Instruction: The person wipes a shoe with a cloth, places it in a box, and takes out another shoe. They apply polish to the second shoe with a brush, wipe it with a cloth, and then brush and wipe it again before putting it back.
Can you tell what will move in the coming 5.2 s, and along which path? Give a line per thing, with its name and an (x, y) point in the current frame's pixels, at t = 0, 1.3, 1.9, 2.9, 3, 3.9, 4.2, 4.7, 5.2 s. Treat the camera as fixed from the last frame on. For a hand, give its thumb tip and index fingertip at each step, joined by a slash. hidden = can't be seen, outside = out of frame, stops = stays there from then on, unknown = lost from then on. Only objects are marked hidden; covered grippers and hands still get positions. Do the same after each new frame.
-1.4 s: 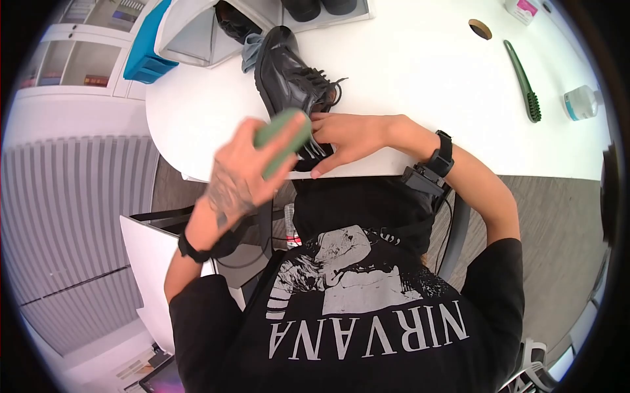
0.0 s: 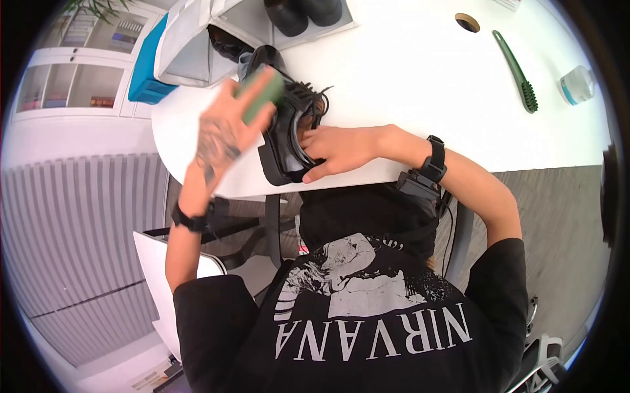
black leather lace-up shoe: (287, 116) (298, 84) (308, 83) stops
green oval shoe brush: (261, 93) (230, 102) (262, 79) (248, 74) (255, 95) (264, 68) (268, 69) (271, 53) (253, 64)
left hand: (271, 110)/(273, 72) (236, 104)/(220, 80) (268, 80)/(254, 59) (257, 77)/(241, 58) (262, 98)/(246, 75) (274, 80)/(274, 53) (266, 63)/(264, 45) (271, 57)/(267, 39) (266, 52)/(261, 36)
right hand: (304, 183)/(315, 163) (290, 83)/(330, 72) (295, 74)/(320, 67) stops

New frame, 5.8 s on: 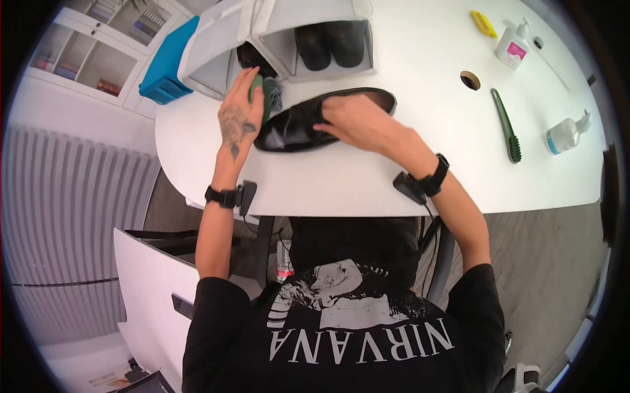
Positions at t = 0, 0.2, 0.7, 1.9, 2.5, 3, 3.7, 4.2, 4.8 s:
black leather lace-up shoe: (317, 120) (312, 117) (340, 122) (346, 136) (347, 127) (335, 126) (350, 123) (333, 140) (340, 127)
green oval shoe brush: (261, 98) (257, 124) (307, 132) (361, 104) (325, 131) (381, 69) (332, 133) (379, 100) (300, 173)
left hand: (258, 88)/(256, 70) (252, 112)/(252, 92) (304, 132)/(317, 99) (357, 112)/(380, 92) (325, 136)/(350, 111) (374, 83)/(397, 72) (332, 135)/(358, 113) (377, 108)/(399, 91) (297, 177)/(324, 153)
right hand: (321, 127)/(338, 121) (339, 133)/(339, 124) (351, 145)/(368, 148) (346, 148)/(361, 153) (344, 150)/(367, 157) (341, 142)/(371, 149) (342, 146)/(365, 153) (341, 145)/(344, 141) (342, 152)/(376, 149)

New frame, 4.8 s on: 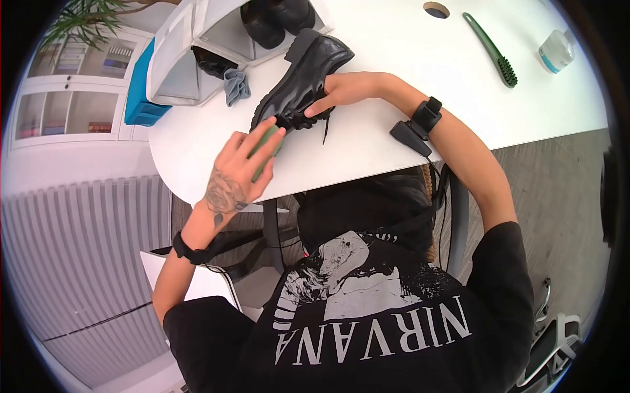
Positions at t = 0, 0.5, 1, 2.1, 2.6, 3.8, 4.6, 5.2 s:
black leather lace-up shoe: (298, 95) (301, 94) (297, 102) (298, 91) (296, 95) (298, 103) (286, 100) (286, 97)
green oval shoe brush: (265, 152) (270, 115) (323, 36) (330, 24) (307, 45) (284, 76) (216, 183) (201, 124)
left hand: (265, 157)/(281, 126) (272, 122)/(284, 92) (324, 41)/(342, 20) (332, 30)/(348, 14) (308, 52)/(326, 31) (284, 89)/(296, 60) (210, 175)/(211, 157) (192, 140)/(201, 138)
right hand: (307, 119)/(346, 106) (308, 120)/(334, 116) (309, 115)/(345, 109) (306, 113)/(344, 106) (305, 115)/(334, 107) (306, 115)/(346, 100) (300, 110)/(341, 92) (300, 110)/(320, 111)

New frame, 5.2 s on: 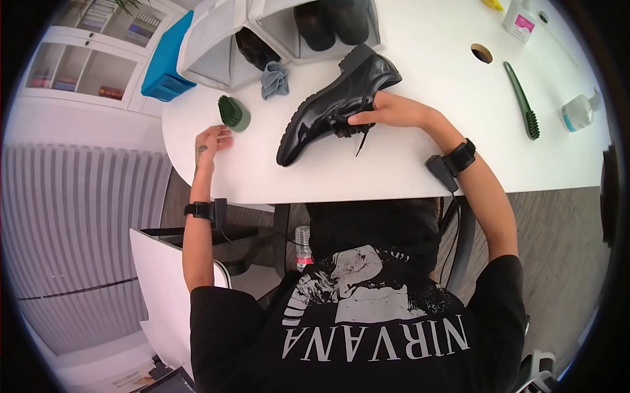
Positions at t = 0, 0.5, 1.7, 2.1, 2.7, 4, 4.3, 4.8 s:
black leather lace-up shoe: (335, 104) (333, 104) (356, 95) (347, 99) (350, 111) (346, 101) (344, 99) (348, 103)
blue-grey cloth: (275, 80) (279, 77) (363, 104) (406, 60) (366, 94) (377, 61) (387, 48) (345, 79)
left hand: (215, 125)/(224, 125) (281, 85)/(276, 66) (326, 112)/(354, 103) (380, 48)/(396, 53) (316, 93)/(357, 88) (355, 65)/(364, 62) (368, 50)/(375, 47) (317, 87)/(337, 82)
right hand: (348, 122)/(363, 126) (348, 122)/(376, 123) (349, 128)/(390, 123) (349, 124)/(386, 123) (347, 127)/(387, 125) (347, 124)/(383, 122) (347, 124)/(385, 124) (347, 124)/(390, 116)

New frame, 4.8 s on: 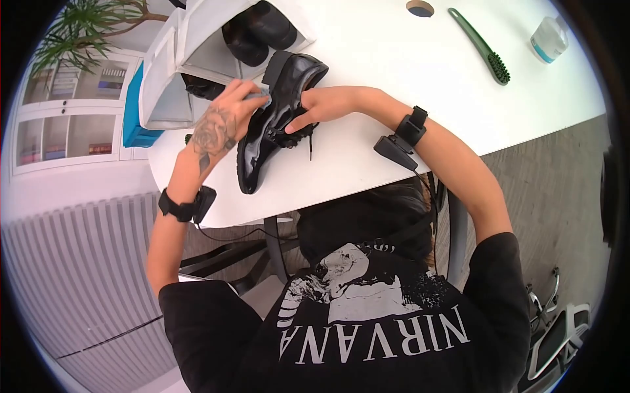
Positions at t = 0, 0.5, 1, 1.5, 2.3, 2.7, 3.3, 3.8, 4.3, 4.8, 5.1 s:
blue-grey cloth: (260, 95) (244, 167) (253, 200) (247, 173) (243, 150) (257, 85) (263, 97) (281, 75) (263, 97) (260, 80) (288, 56)
left hand: (248, 108)/(264, 96) (237, 187)/(251, 166) (244, 214)/(256, 197) (252, 190)/(256, 177) (241, 157)/(251, 146) (256, 87)/(257, 63) (262, 106)/(268, 84) (272, 80)/(280, 70) (251, 103)/(261, 95) (246, 86)/(258, 79) (279, 54)/(288, 48)
right hand: (282, 134)/(326, 111) (289, 136)/(327, 114) (287, 135)/(326, 112) (287, 134)/(326, 110) (286, 136)/(329, 119) (286, 136)/(326, 119) (284, 137)/(312, 131) (284, 136)/(328, 117) stops

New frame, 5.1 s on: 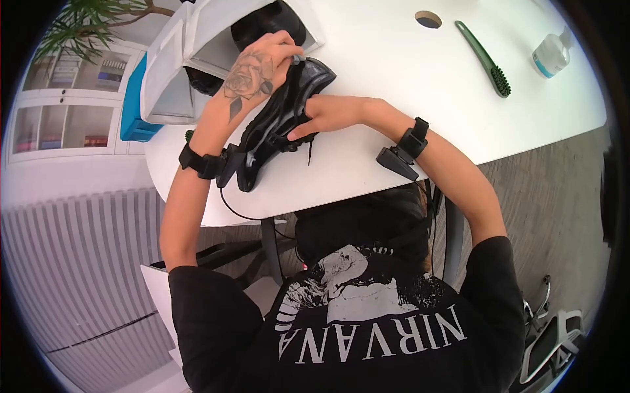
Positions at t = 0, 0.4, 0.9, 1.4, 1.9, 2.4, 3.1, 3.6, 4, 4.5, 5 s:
black leather lace-up shoe: (281, 118) (280, 119) (280, 119) (279, 113) (263, 116) (265, 121) (279, 112) (268, 115) (269, 127) (268, 126) (265, 124)
blue-grey cloth: (296, 59) (303, 58) (263, 111) (234, 146) (217, 123) (203, 103) (230, 106) (289, 105) (207, 146) (208, 137) (310, 130)
left hand: (287, 57)/(297, 52) (276, 79)/(285, 73) (252, 110)/(262, 105) (262, 174)/(242, 130) (244, 171)/(230, 125) (197, 102)/(203, 94) (230, 108)/(231, 92) (288, 130)/(296, 103) (207, 155)/(205, 134) (213, 148)/(211, 131) (303, 151)/(313, 134)
right hand: (290, 141)/(331, 125) (289, 138)/(330, 123) (286, 140)/(328, 123) (276, 129)/(317, 124) (301, 112)/(317, 95) (287, 119)/(315, 104) (301, 60)/(334, 83) (297, 73)/(319, 95) (286, 90)/(313, 110) (283, 93)/(311, 111) (297, 98)/(287, 93)

